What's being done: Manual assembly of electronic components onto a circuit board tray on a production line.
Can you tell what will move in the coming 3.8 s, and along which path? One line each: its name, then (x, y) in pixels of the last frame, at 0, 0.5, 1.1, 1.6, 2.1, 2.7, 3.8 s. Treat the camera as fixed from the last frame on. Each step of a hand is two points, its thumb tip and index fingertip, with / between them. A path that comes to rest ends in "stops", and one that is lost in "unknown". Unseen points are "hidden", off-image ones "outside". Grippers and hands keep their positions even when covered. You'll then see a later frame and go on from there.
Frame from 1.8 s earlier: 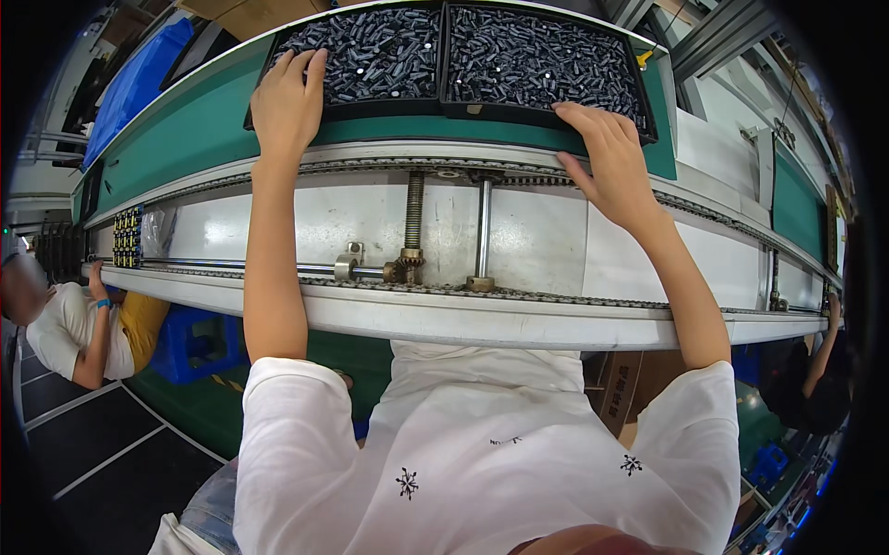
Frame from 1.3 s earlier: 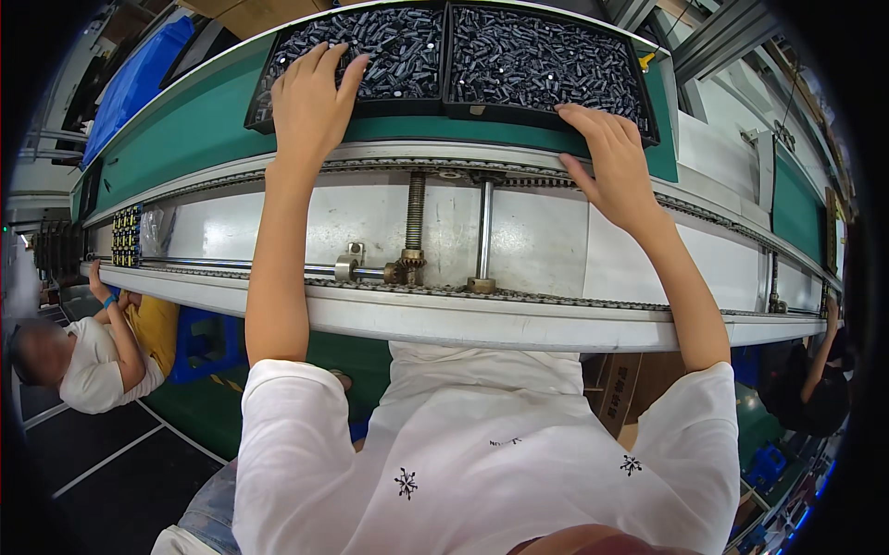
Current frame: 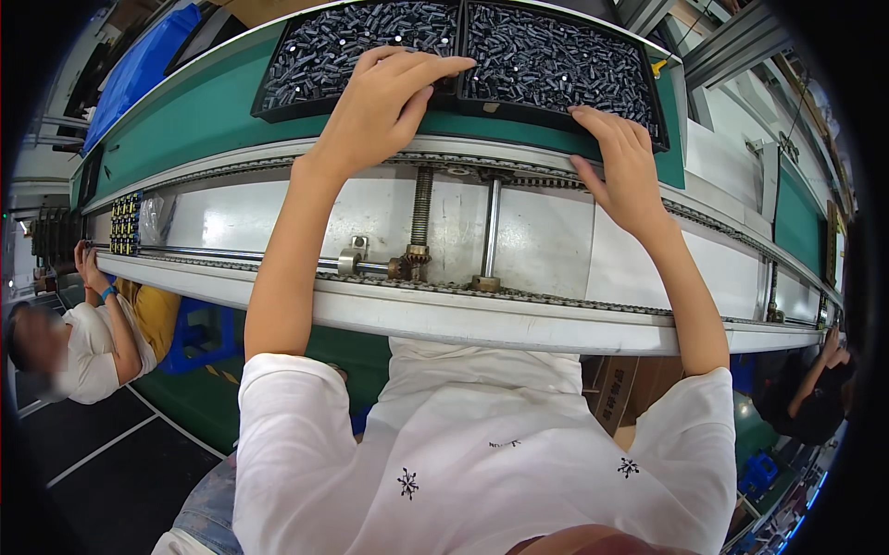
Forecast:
left hand: (426, 85)/(463, 62) (417, 78)/(450, 41) (353, 49)/(329, 27) (405, 67)/(387, 42) (437, 85)/(429, 52) (357, 46)/(319, 15) (473, 53)/(451, 14)

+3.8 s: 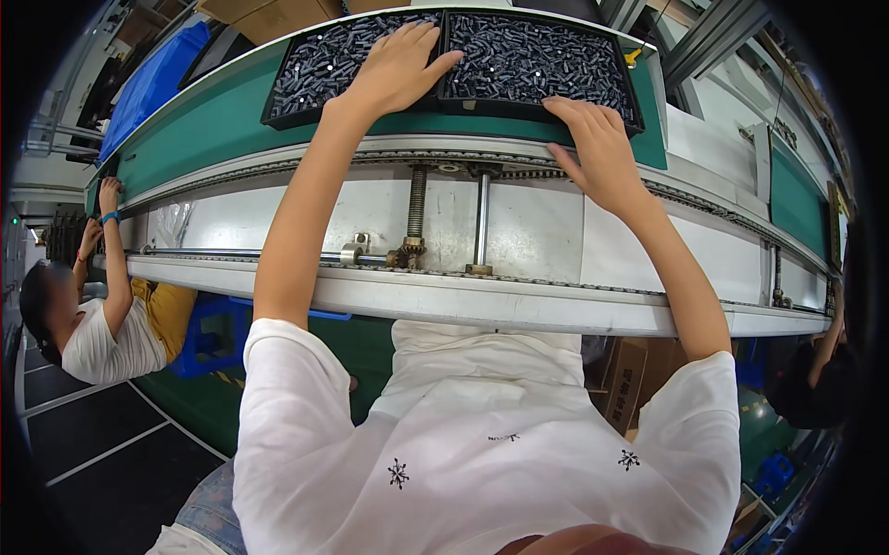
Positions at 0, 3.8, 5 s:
left hand: (456, 60)/(435, 26) (412, 95)/(430, 75) (375, 82)/(403, 67)

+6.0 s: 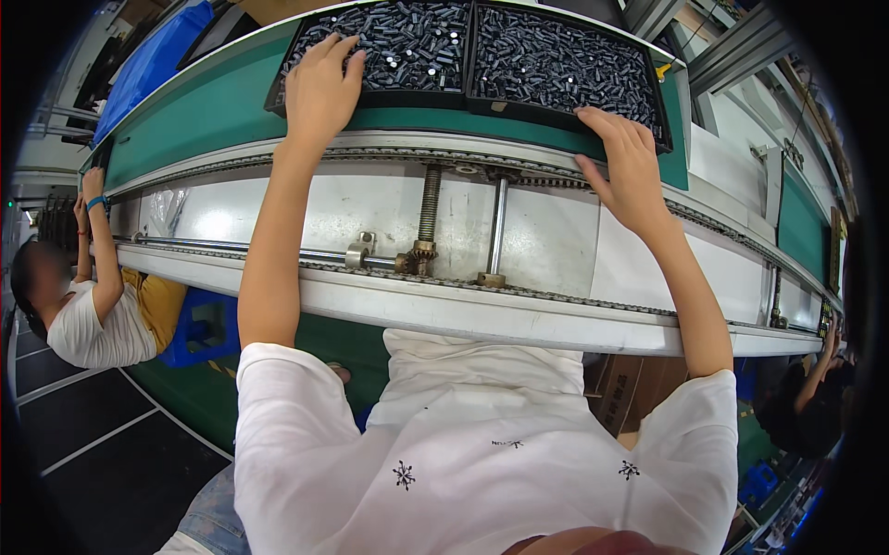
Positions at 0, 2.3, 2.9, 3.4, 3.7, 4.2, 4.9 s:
left hand: (359, 54)/(352, 38) (342, 41)/(334, 19) (328, 34)/(327, 29) (305, 31)/(310, 11) (397, 79)/(419, 54) (456, 124)/(476, 111) (459, 130)/(475, 115)

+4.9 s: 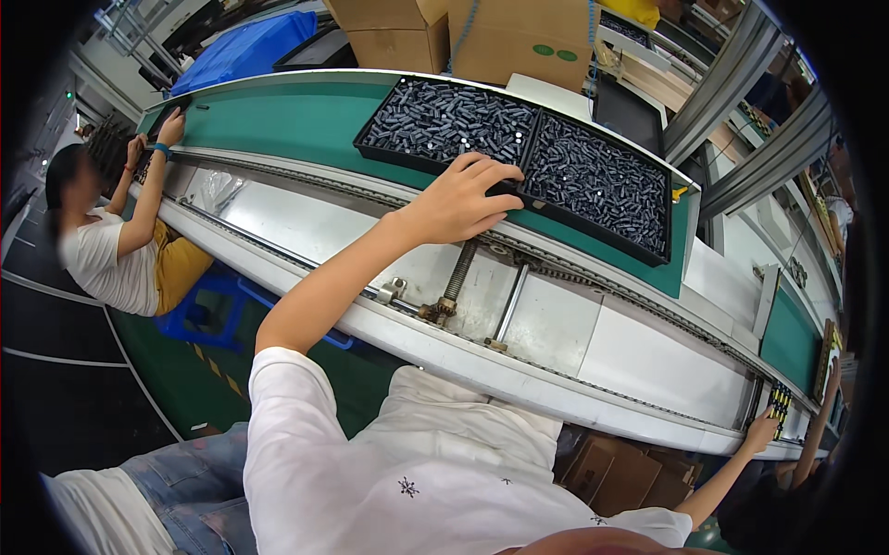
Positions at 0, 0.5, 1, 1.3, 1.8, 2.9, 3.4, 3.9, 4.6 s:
blue circuit board panel with yellow transformers: (778, 409) (774, 406) (744, 386) (704, 373) (596, 328) (545, 310) stops
small black capacitor: hidden hidden hidden hidden (470, 136) (483, 148) (486, 197) (491, 200) (496, 215)
small black capacitor: hidden hidden hidden hidden hidden hidden (546, 249) (546, 242) (527, 248)
left hand: (499, 213)/(515, 205) (501, 217)/(517, 208) (497, 209)/(512, 201) (487, 175)/(498, 166) (467, 140)/(472, 127) (469, 152)/(472, 144) (478, 197)/(489, 192) (482, 200)/(491, 192) (484, 215)/(487, 208)
right hand: (771, 402)/(772, 419) (769, 405)/(774, 421) (735, 400)/(750, 402) (684, 395)/(719, 384) (499, 406)/(518, 346) (585, 173)/(587, 164) (550, 253)/(548, 251) (552, 239)/(547, 234) (531, 248)/(533, 241)

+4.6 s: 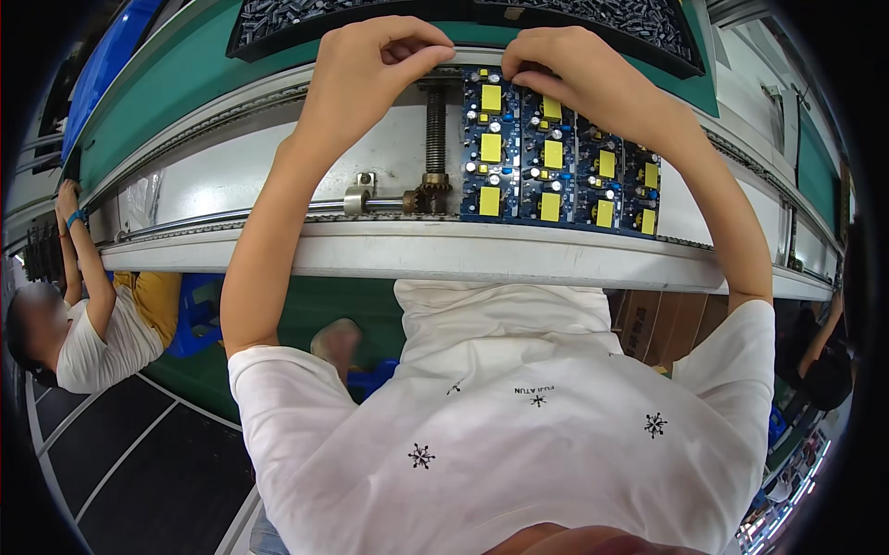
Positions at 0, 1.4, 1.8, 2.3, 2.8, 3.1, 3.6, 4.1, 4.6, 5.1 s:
small black capacitor: (451, 50) (524, 100) (511, 99) hidden hidden hidden hidden hidden hidden hidden
small black capacitor: hidden hidden hidden (573, 40) (545, 122) (520, 129) (521, 131) (516, 130) (513, 128) (504, 131)
small black capacitor: hidden hidden hidden hidden hidden hidden (454, 60) (466, 121) (461, 142) (471, 131)
left hand: (434, 55)/(435, 46) (527, 100)/(538, 91) (526, 93)/(531, 89) (503, 73)/(504, 65) outside outside (448, 61)/(454, 54) (455, 123)/(465, 118) (456, 153)/(461, 135) (462, 144)/(464, 120)
right hand: (516, 78)/(516, 68) outside outside (589, 38)/(578, 36) (554, 131)/(550, 122) (531, 128)/(527, 118) (529, 126)/(529, 116) (529, 126)/(527, 114) (525, 125)/(522, 112) (518, 135)/(516, 115)

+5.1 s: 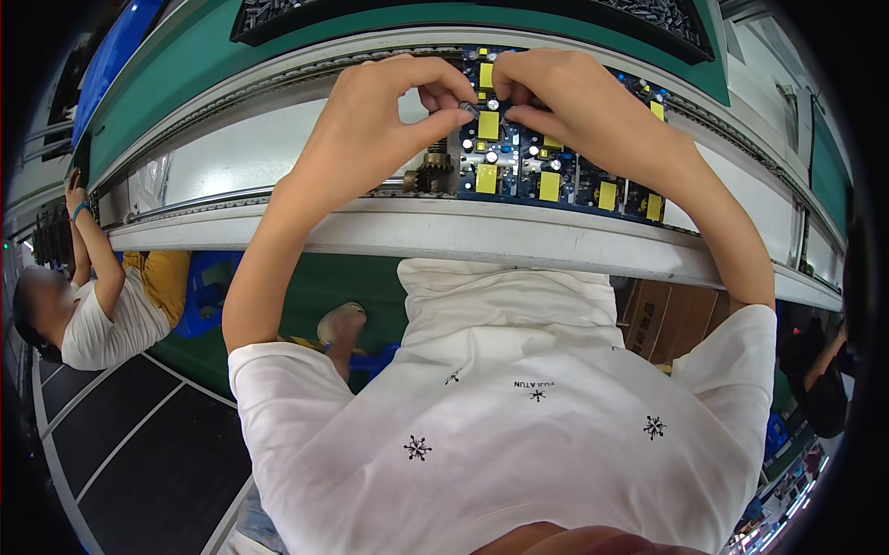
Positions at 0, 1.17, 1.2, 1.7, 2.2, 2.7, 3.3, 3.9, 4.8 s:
small black capacitor: (468, 108) (512, 123) (516, 123) hidden hidden hidden hidden hidden hidden
small black capacitor: hidden hidden hidden (575, 15) (579, 104) (525, 143) (516, 152) hidden hidden
small black capacitor: hidden hidden hidden hidden hidden hidden hidden (427, 106) (466, 135)
left hand: (459, 121)/(461, 97) (498, 118)/(505, 114) (499, 118)/(506, 114) (508, 119)/(507, 118) (454, 22)/(447, 14) outside outside (422, 120)/(436, 101) (464, 153)/(469, 126)
right hand: (519, 114)/(516, 93) outside outside (581, 27)/(574, 21) (581, 115)/(565, 102) (542, 146)/(529, 130) (525, 152)/(524, 136) (520, 155)/(515, 139) outside

